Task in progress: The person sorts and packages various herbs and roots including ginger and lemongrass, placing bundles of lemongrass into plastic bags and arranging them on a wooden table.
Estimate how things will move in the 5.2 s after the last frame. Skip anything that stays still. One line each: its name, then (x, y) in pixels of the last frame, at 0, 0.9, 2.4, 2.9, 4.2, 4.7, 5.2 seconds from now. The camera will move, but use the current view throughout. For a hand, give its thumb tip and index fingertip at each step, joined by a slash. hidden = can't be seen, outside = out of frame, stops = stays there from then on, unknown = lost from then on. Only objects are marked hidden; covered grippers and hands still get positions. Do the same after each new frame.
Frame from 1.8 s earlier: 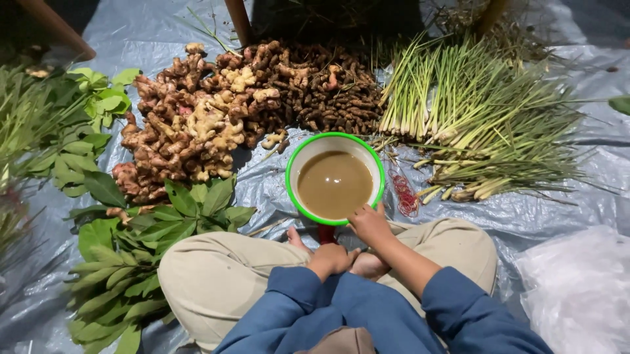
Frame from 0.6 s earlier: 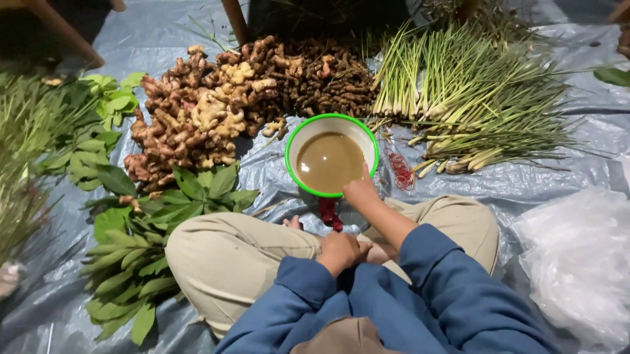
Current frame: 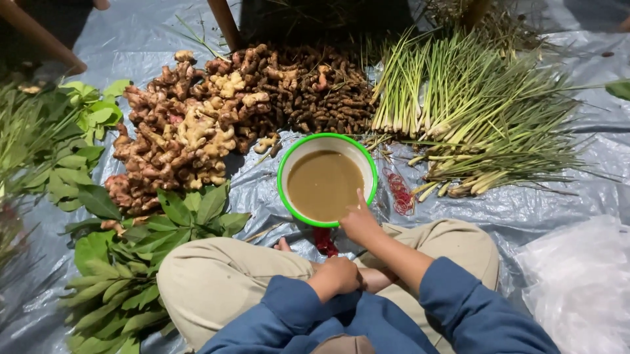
white basin with green rim: (327, 180) (323, 185) (311, 181) stops
dark red cloth: (324, 242) (324, 242) (324, 242) (324, 242) (324, 242) (322, 239) (323, 219)
lemongrass stalk: hidden hidden hidden hidden (272, 141) (258, 155) (302, 145)
left hand: (358, 280)/(345, 277) (282, 207)/(277, 202) (261, 194)/(260, 194) (259, 192)/(258, 189) (291, 200)/(296, 204) (285, 201)/(291, 204) (303, 208)/(305, 211)
right hand: (345, 224)/(346, 225) (364, 202)/(374, 181) (416, 126)/(415, 111) (413, 115)/(413, 114) (324, 250)/(320, 249) (325, 253)/(330, 252) (337, 224)/(342, 217)

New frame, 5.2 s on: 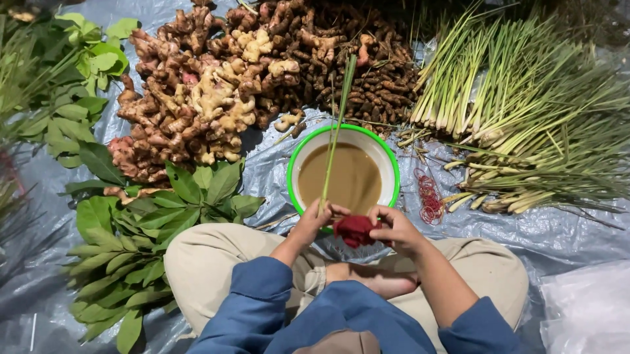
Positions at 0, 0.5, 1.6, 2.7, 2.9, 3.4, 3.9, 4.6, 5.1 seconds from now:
dark red cloth: (355, 230) (350, 216) (359, 183) (349, 204) (350, 195) (363, 183) (368, 180) (362, 183) (359, 184)
lemongrass stalk: (336, 136) (313, 136) (297, 137) (318, 132) (318, 132) (320, 132) (322, 132) stops
left hand: (330, 209)/(331, 211) (334, 216)/(324, 206) (327, 204)/(312, 201) (325, 199)/(316, 203) (323, 198)/(314, 202) (324, 198)/(316, 202) (324, 198)/(315, 204) (325, 200)/(315, 206) (326, 200)/(322, 201)
right hand: (367, 233)/(373, 224) (369, 219)/(365, 203) (344, 204)/(342, 193) (353, 217)/(353, 209) (340, 201)/(348, 196) (355, 183)/(360, 164) (359, 173)/(355, 172) (362, 175)/(365, 191) (361, 186)/(361, 164)

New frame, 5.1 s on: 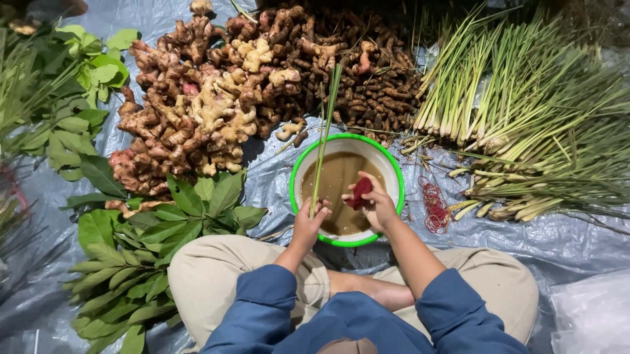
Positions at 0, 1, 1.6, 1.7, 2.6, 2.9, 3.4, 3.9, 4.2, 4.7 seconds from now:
dark red cloth: (359, 193) hidden hidden hidden (342, 212) (344, 215) (360, 212) (350, 214) (340, 218) (334, 214)
lemongrass stalk: (325, 142) (326, 141) (327, 141) (327, 141) (321, 140) (315, 139) (320, 136) (301, 136) (278, 140) (264, 139)
left hand: (327, 209)/(322, 210) (326, 209)/(325, 201) (326, 208)/(327, 201) (326, 206)/(327, 201) (337, 214)/(321, 210) (337, 215)/(316, 212) (337, 218)/(317, 212) (327, 209)/(316, 209) (316, 202)/(306, 203) (308, 200)/(298, 202)
right hand: (362, 194)/(362, 171) (380, 178)/(375, 203) (363, 183)/(368, 203) (361, 184)/(367, 203) (344, 225)/(336, 191) (345, 222)/(349, 203) (381, 193)/(375, 191) (353, 218)/(362, 195) (354, 229)/(350, 209) (364, 204)/(371, 196)

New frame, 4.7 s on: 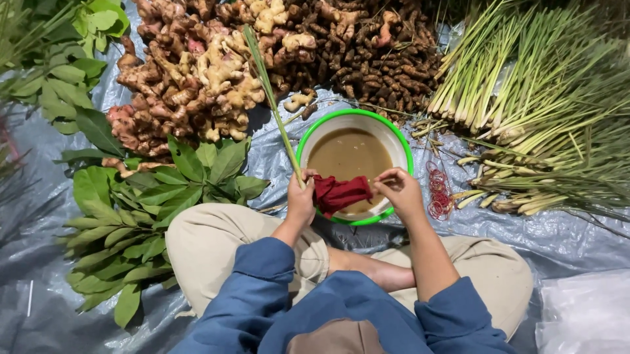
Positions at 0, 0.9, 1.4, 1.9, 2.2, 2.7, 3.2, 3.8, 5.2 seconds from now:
dark red cloth: (341, 194) (334, 189) (373, 180) (358, 192) (354, 196) (349, 200) (357, 202) (359, 203) (353, 203)
lemongrass stalk: (276, 110) (289, 113) (326, 119) (356, 130) (360, 136) (376, 156) (383, 159) (386, 162) (376, 153)
left hand: (315, 178)/(306, 178) (322, 179)/(310, 181) (317, 176)/(325, 188) (342, 198)/(349, 205) (349, 209)/(349, 215) (347, 218)/(348, 224) (352, 217)/(353, 226) (352, 215)/(355, 225) (347, 214)/(352, 222)
right hand: (372, 186)/(380, 179) (335, 226)/(334, 175) (409, 172)/(392, 164) (400, 190)/(365, 175) (362, 209)/(357, 188) (346, 208)/(349, 202) (351, 200)/(355, 208) (357, 193)/(359, 203) (348, 199)/(354, 208)

